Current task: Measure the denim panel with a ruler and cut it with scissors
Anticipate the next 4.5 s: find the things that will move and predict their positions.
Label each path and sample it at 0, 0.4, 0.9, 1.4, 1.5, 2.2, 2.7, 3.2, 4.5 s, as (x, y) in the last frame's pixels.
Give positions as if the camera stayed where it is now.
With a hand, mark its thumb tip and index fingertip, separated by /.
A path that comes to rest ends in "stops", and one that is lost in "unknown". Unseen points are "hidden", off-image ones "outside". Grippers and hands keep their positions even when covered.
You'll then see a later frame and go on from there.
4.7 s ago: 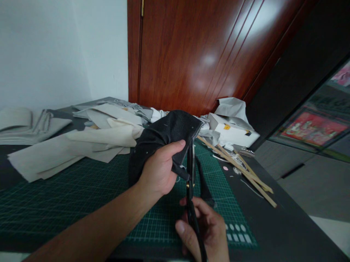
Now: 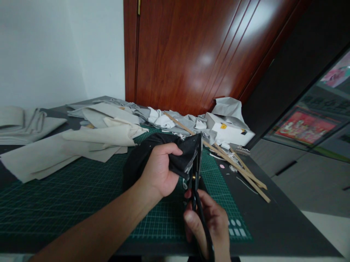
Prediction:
dark denim panel: (161, 151) (165, 149) (162, 146) (162, 146) (161, 146) (161, 146) (161, 147) (162, 147) (171, 154)
black tailor's scissors: (196, 188) (199, 187) (193, 187) (194, 188) (194, 188) (194, 189) (194, 189) (195, 190) (202, 192)
left hand: (187, 147)/(189, 140) (194, 146)/(198, 148) (189, 137)/(193, 136) (188, 136)/(194, 135) (189, 135)/(195, 136) (190, 137)/(196, 137) (192, 136)/(197, 136) (190, 133)/(197, 133) (197, 143)/(199, 162)
right hand: (183, 212)/(184, 197) (189, 212)/(187, 198) (184, 223)/(180, 199) (185, 230)/(181, 199) (185, 230)/(181, 198) (180, 221)/(181, 200) (179, 218)/(181, 201) (178, 219)/(182, 202) (191, 222)/(188, 197)

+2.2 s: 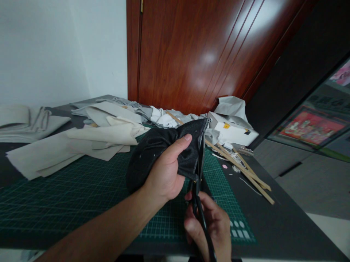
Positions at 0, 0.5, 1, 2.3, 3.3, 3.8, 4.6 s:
dark denim panel: (164, 146) (164, 146) (165, 146) (174, 154) stops
black tailor's scissors: (197, 189) (197, 190) (197, 190) (205, 193) stops
left hand: (194, 136)/(199, 136) (195, 135)/(201, 136) (193, 133)/(200, 133) (201, 143)/(202, 162) (203, 144)/(202, 164) unknown
right hand: (184, 221)/(184, 201) (182, 219)/(184, 201) (181, 219)/(184, 202) (195, 223)/(191, 197) (189, 213)/(192, 198) (188, 213)/(193, 194) (187, 212)/(193, 193)

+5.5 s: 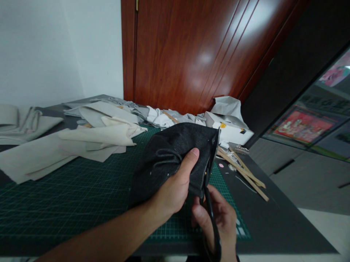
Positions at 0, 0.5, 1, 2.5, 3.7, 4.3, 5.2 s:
dark denim panel: (173, 157) (173, 157) (173, 157) (172, 156) (172, 156) (166, 157) (157, 148)
black tailor's scissors: (206, 189) (206, 189) (207, 188) (204, 190) (205, 190) (202, 190) (192, 192)
left hand: (201, 148)/(204, 174) (199, 148)/(207, 162) (200, 148)/(207, 162) (200, 147)/(199, 144) (200, 148)/(203, 149) (202, 147)/(199, 157) (195, 136)/(190, 133)
right hand: (192, 204)/(195, 198) (191, 206)/(195, 198) (193, 214)/(195, 197) (188, 210)/(193, 193) (185, 206)/(193, 197) (184, 207)/(190, 195) (171, 224)/(179, 204)

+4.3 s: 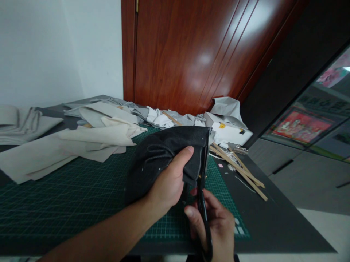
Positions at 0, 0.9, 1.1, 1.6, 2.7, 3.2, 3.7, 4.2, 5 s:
dark denim panel: (165, 156) (155, 147) (156, 145) (159, 146) (159, 145) (160, 152) (160, 154) (158, 154) (159, 158)
black tailor's scissors: (201, 189) (191, 191) (190, 191) (190, 191) (189, 191) (192, 190) (192, 191) (190, 192) (190, 193)
left hand: (201, 147)/(198, 157) (193, 136)/(188, 133) (192, 137)/(187, 126) (194, 144)/(190, 138) (193, 145)/(186, 122) (201, 145)/(201, 152) (199, 141)/(202, 152) (195, 137)/(201, 148) (189, 133)/(194, 136)
right hand: (182, 206)/(189, 195) (170, 223)/(178, 204) (168, 223)/(176, 205) (171, 224)/(178, 202) (175, 231)/(177, 198) (178, 223)/(182, 194) (180, 223)/(183, 193) (177, 229)/(178, 196) (180, 232)/(177, 195)

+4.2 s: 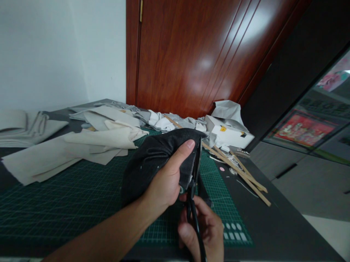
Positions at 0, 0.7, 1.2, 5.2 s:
dark denim panel: (160, 157) (161, 161) (159, 165) (166, 170)
black tailor's scissors: (191, 195) (191, 196) (192, 196) (201, 192)
left hand: (196, 140)/(202, 151) (190, 136)/(195, 139) (191, 142)/(199, 153) (200, 151)/(212, 167)
right hand: (178, 232)/(179, 199) (181, 235)/(179, 198) (183, 233)/(180, 196) (197, 231)/(185, 204)

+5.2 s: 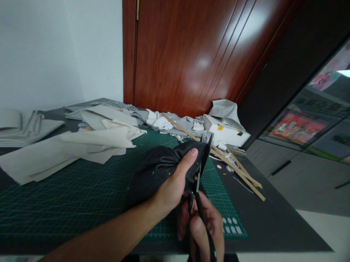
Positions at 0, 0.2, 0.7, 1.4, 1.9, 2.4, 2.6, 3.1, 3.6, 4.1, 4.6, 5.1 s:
dark denim panel: (164, 167) (164, 168) (163, 169) (163, 169) (163, 168) (163, 151) (172, 113) (169, 155) stops
black tailor's scissors: (197, 188) (198, 188) (198, 187) (198, 187) (196, 186) (208, 172) (218, 158) (188, 152) (188, 153) (188, 154) (188, 153) (191, 151)
left hand: (196, 149)/(209, 164) (192, 147)/(200, 146) (192, 149)/(195, 143) (194, 148)/(198, 147) (193, 148)/(195, 145) (191, 137)/(197, 142) (195, 114)/(195, 119) (181, 163)/(187, 161) (181, 162)/(187, 159) (184, 161)/(191, 162) (188, 163)/(191, 163) (187, 162)/(192, 157)
right hand: (193, 224)/(182, 200) (194, 225)/(182, 200) (194, 221)/(186, 208) (184, 211)/(181, 201) (180, 206)/(181, 194) (198, 180)/(196, 180) (209, 161)/(206, 164) (183, 153)/(185, 162) (181, 166)/(187, 167) (179, 169)/(183, 165) (182, 169)/(185, 164) (183, 167)/(186, 157)

